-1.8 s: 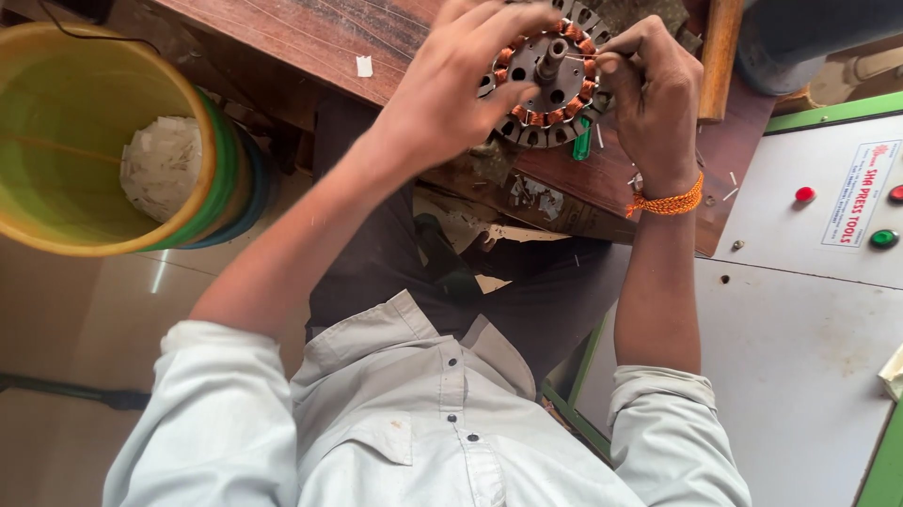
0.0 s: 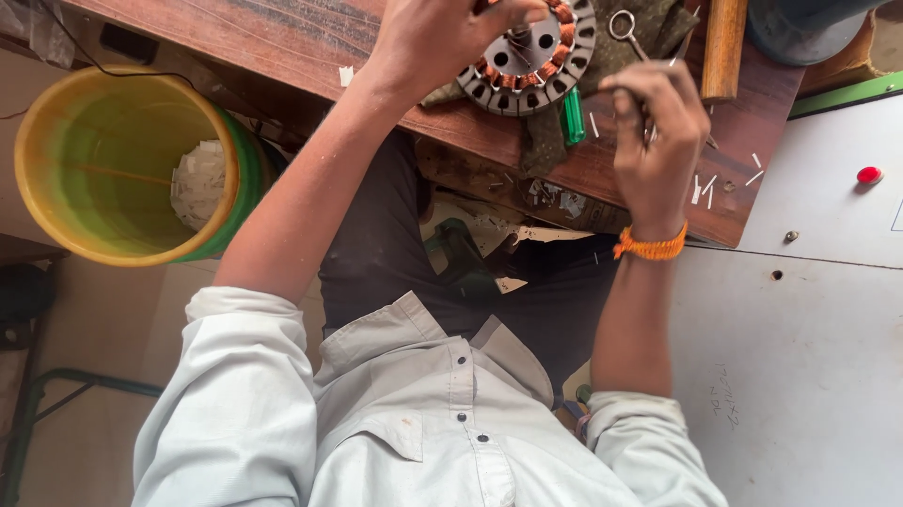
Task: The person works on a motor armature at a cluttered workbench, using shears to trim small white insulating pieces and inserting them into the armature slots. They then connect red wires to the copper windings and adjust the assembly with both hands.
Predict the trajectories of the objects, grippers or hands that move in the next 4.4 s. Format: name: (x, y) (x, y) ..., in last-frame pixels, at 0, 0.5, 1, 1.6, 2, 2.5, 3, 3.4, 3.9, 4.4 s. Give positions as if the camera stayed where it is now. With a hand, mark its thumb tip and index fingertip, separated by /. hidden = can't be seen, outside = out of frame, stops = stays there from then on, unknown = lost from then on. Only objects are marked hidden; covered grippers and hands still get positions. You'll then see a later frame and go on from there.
motor armature with copper windings: hidden (520, 44) (533, 79) (514, 74) (518, 62) (519, 67) (519, 63) (513, 67) (519, 51) (516, 45)
right hand: (612, 81)/(606, 79) (598, 127)/(592, 129) (615, 141)/(607, 134) (547, 129)/(589, 85) (544, 108)/(584, 66) (544, 114)/(589, 70) (580, 105)/(586, 74) (573, 107)/(579, 80) (578, 102)/(581, 63) (573, 106)/(572, 71)

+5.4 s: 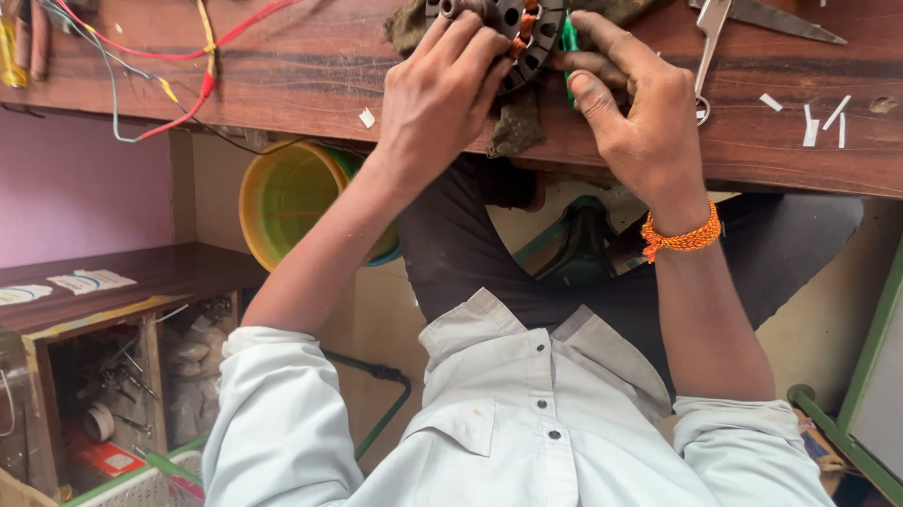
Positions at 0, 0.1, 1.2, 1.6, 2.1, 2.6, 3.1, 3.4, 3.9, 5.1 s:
motor armature with copper windings: (497, 25) (492, 25) (498, 33) (495, 37) (496, 21) (497, 28) (490, 23) (494, 19) (500, 27) (494, 4)
left hand: (503, 60)/(496, 44) (474, 62)/(493, 38) (495, 63)/(492, 32) (495, 70)/(495, 30) (491, 64)/(487, 26) (495, 64)/(487, 32) (480, 46)/(474, 17) (496, 40)/(485, 12) (486, 37)/(479, 19) (495, 41)/(488, 2)
right hand: (577, 74)/(583, 15) (589, 61)/outside (551, 40)/(550, 48) (553, 36)/(550, 55) (536, 54)/(534, 72) (545, 60)/(543, 87) (545, 57)/(529, 56) (532, 83)/(532, 54) (518, 89)/(523, 76) (524, 83)/(534, 69)

